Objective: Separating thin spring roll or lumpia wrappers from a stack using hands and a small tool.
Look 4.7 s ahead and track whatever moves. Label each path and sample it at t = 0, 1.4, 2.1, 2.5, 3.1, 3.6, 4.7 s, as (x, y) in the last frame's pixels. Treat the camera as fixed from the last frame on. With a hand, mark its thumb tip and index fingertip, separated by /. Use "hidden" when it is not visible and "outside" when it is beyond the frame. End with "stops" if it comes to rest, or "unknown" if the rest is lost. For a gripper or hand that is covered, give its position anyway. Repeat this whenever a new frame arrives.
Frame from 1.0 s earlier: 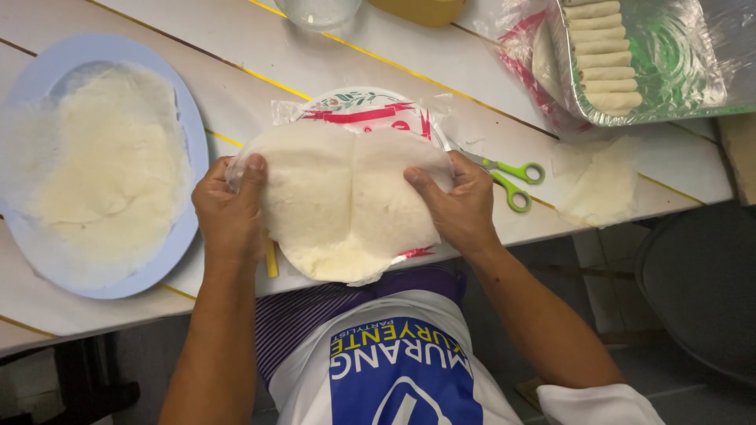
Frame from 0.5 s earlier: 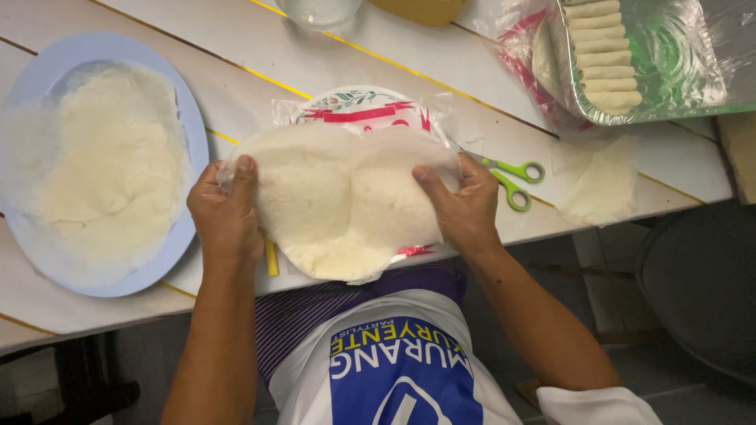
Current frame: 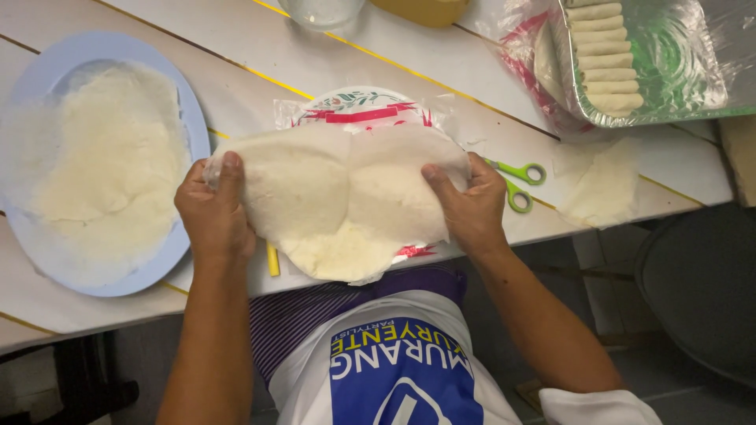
thin translucent lumpia wrapper: (289, 189) (212, 191) (168, 205) (203, 222) (321, 221) (319, 215) (292, 218)
stack of round lumpia wrappers: (373, 218) (337, 213) (331, 219) (351, 266) stops
left hand: (232, 154)/(235, 166) (158, 151)/(155, 174) (106, 180)/(108, 210) (178, 180)/(179, 205) (271, 192)/(267, 179) (266, 196)/(257, 172) (234, 198)/(232, 180)
right hand: (422, 165)/(437, 170) (376, 199)/(369, 189) (350, 178)/(348, 175) (360, 187)/(367, 153) (357, 203)/(355, 185) (372, 202)/(364, 163) (367, 194)/(364, 158)

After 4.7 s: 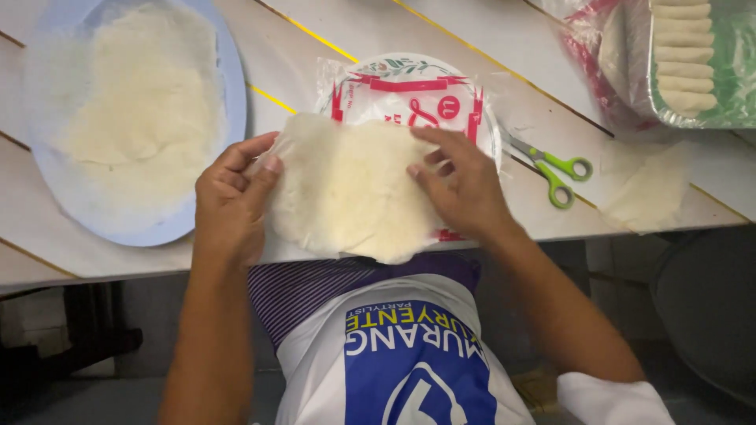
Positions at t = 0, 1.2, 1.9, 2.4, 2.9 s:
thin translucent lumpia wrapper: (331, 187) (349, 176) (366, 197) (366, 187) (368, 187)
left hand: (275, 159)/(273, 139) (303, 155)/(293, 146) (343, 186)/(316, 145) (410, 234)/(406, 201) (413, 220)/(410, 197)
right hand: (414, 170)/(416, 132) (422, 201)/(421, 188) (420, 209)/(421, 176) (426, 212)/(420, 202) (421, 217)/(424, 202)

